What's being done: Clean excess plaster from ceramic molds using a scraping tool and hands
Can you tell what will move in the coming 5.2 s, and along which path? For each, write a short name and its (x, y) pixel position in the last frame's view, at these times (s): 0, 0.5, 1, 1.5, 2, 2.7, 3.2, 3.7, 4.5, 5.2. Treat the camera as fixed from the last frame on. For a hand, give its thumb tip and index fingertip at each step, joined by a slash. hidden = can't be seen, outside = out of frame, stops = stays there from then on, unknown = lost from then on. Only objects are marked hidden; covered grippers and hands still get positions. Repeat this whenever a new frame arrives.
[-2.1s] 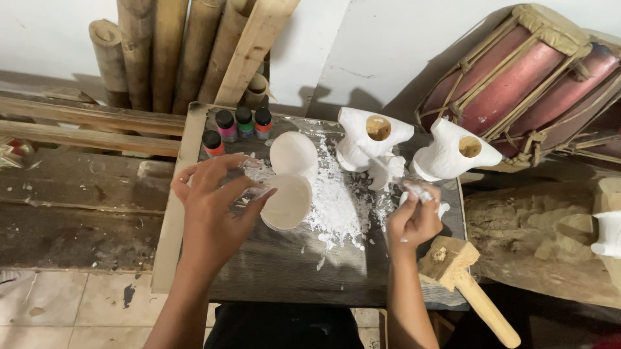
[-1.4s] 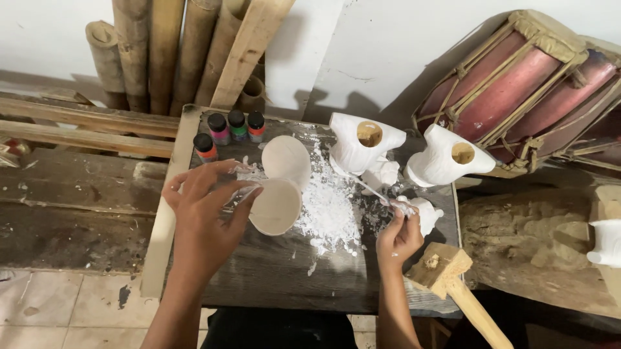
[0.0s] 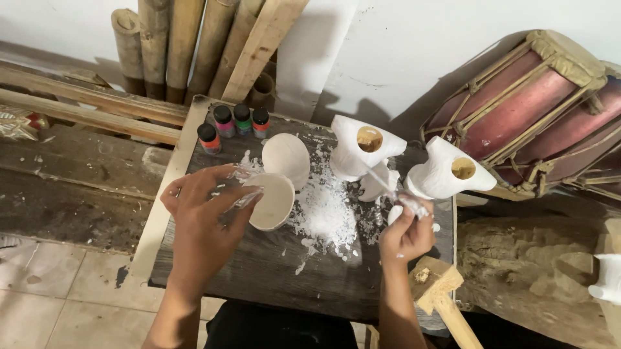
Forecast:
thin white-coated paintbrush: (391, 190) (375, 200) (401, 184) (388, 202) (403, 196) (414, 185) (396, 201) (417, 187) (377, 201) (397, 197)
left hand: (258, 196)/(256, 191) (269, 199)/(264, 197) (269, 191)/(267, 188) (270, 191)/(270, 187) (269, 194)/(271, 189) (268, 197)/(269, 191) (275, 199)/(277, 194) (292, 200)/(294, 197) (334, 180)/(362, 162) (338, 170)/(363, 155)
right hand: (409, 205)/(400, 199) (391, 210)/(382, 210) (431, 204)/(423, 201) (411, 214)/(401, 217) (432, 209)/(424, 209) (445, 198)/(437, 194) (422, 215)/(411, 217) (449, 202)/(438, 201) (397, 212)/(390, 215) (411, 205)/(403, 213)

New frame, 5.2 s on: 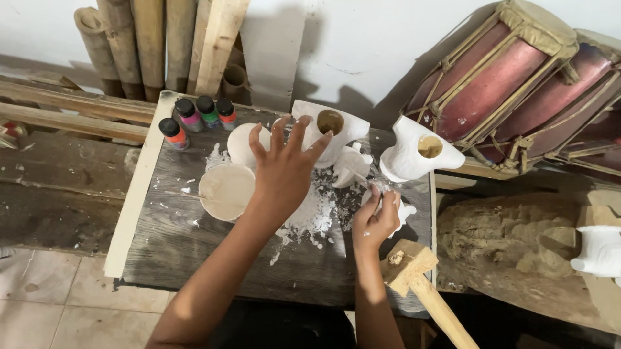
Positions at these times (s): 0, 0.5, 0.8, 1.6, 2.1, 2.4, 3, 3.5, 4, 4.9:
thin white-coated paintbrush: (365, 180) (353, 186) (370, 176) (363, 181) (347, 222) (256, 193) (251, 189) (275, 191) (275, 193) (377, 170)
left hand: (302, 156)/(325, 139) (301, 155)/(325, 139) (302, 158)/(326, 139) (302, 158)/(324, 140) (271, 154)/(282, 143) (222, 160)/(214, 163) (198, 160)/(188, 161) (191, 162)/(191, 156) (189, 162)/(191, 155) (181, 167)/(180, 160)
right hand: (379, 188)/(372, 197) (372, 197)/(366, 207) (383, 184)/(376, 186) (373, 189)/(365, 193) (370, 243)/(366, 233) (263, 198)/(256, 195) (258, 191)/(258, 200) (310, 191)/(299, 193) (308, 190)/(298, 193) (417, 181)/(408, 181)

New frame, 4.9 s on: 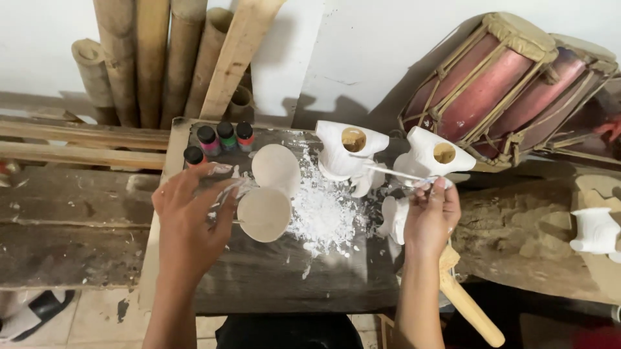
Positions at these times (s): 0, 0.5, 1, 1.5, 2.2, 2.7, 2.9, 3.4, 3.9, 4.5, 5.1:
thin white-coated paintbrush: (404, 174) (406, 170) (399, 180) (399, 169) (383, 185) (403, 179) (396, 177) (400, 176) (407, 170) (426, 162) (418, 165)
left hand: (238, 191)/(236, 185) (250, 198)/(255, 189) (331, 154)/(347, 140) (339, 153)/(344, 148) (337, 155)/(344, 149) (342, 151)/(347, 146) (342, 151)/(347, 147) (340, 154)/(346, 148) (339, 153)/(345, 149) (339, 153)/(343, 147) (337, 154)/(340, 147)
right hand: (443, 182)/(435, 183) (442, 176)/(431, 183) (431, 181)/(423, 182) (436, 173)/(424, 181) (406, 189)/(398, 197) (430, 187)/(420, 194) (414, 181)/(409, 193) (414, 180)/(407, 190) (426, 178)/(415, 181) (453, 176)/(439, 180) (446, 183)/(434, 187)

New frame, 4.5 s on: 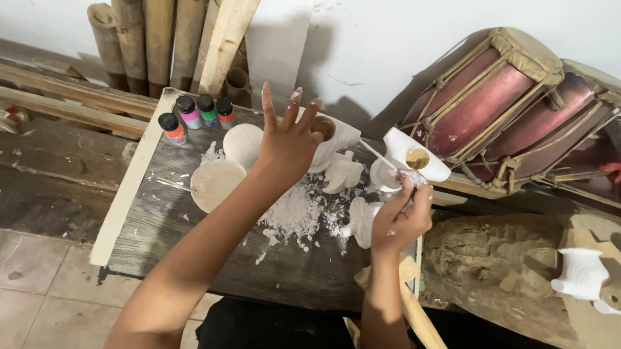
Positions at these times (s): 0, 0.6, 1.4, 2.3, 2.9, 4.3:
thin white-coated paintbrush: (388, 163) (381, 167) (380, 168) (234, 186) (229, 185) (337, 119)
left hand: (308, 144)/(313, 138) (305, 144)/(310, 138) (304, 147)/(311, 141) (194, 171)/(182, 171) (179, 164)/(173, 162) (163, 146)/(165, 139)
right hand: (411, 181)/(400, 185) (405, 189)/(395, 192) (403, 183)/(390, 183) (231, 200)/(227, 191) (226, 191)/(224, 198) (369, 119)/(359, 126)

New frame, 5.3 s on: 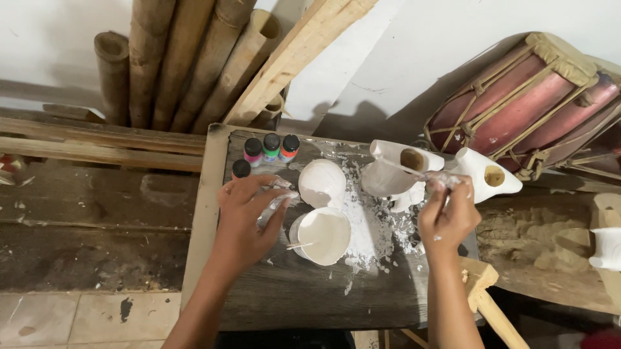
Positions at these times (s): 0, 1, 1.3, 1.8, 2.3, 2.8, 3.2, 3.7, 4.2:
thin white-coated paintbrush: (419, 174) (416, 185) (426, 172) (428, 173) (421, 191) (390, 196) (380, 187) (372, 184) (379, 196)
left hand: (286, 201)/(289, 194) (317, 182)/(321, 173) (338, 166)/(349, 154) (350, 173)/(366, 152) (350, 175)/(367, 156) (339, 173)/(360, 155) (343, 173)/(365, 153) (345, 168)/(367, 150) (348, 165)/(363, 148)
right hand: (446, 179)/(436, 184) (441, 194)/(426, 201) (452, 182)/(438, 189) (457, 178)/(446, 188) (444, 199)/(430, 205) (399, 215)/(391, 216) (377, 212)/(374, 210) (364, 210)/(366, 210) (386, 214)/(382, 219)

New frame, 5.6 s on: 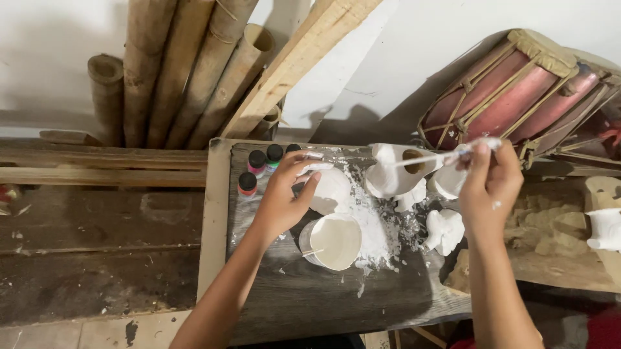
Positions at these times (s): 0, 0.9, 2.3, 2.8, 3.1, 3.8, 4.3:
thin white-coated paintbrush: (441, 156) (397, 138) (417, 173) (417, 194) (402, 241) (380, 249) (451, 161)
left hand: (317, 175)/(325, 163) (305, 173)/(309, 163) (310, 180)/(313, 167) (314, 189)/(317, 178) (326, 209)/(319, 188) (324, 216)/(323, 207) (331, 224)/(334, 215)
right hand: (483, 143)/(469, 148) (400, 129)/(410, 139) (433, 169)/(427, 185) (438, 198)/(430, 208) (426, 249)/(414, 243) (417, 239)/(405, 239) (491, 164)/(475, 170)

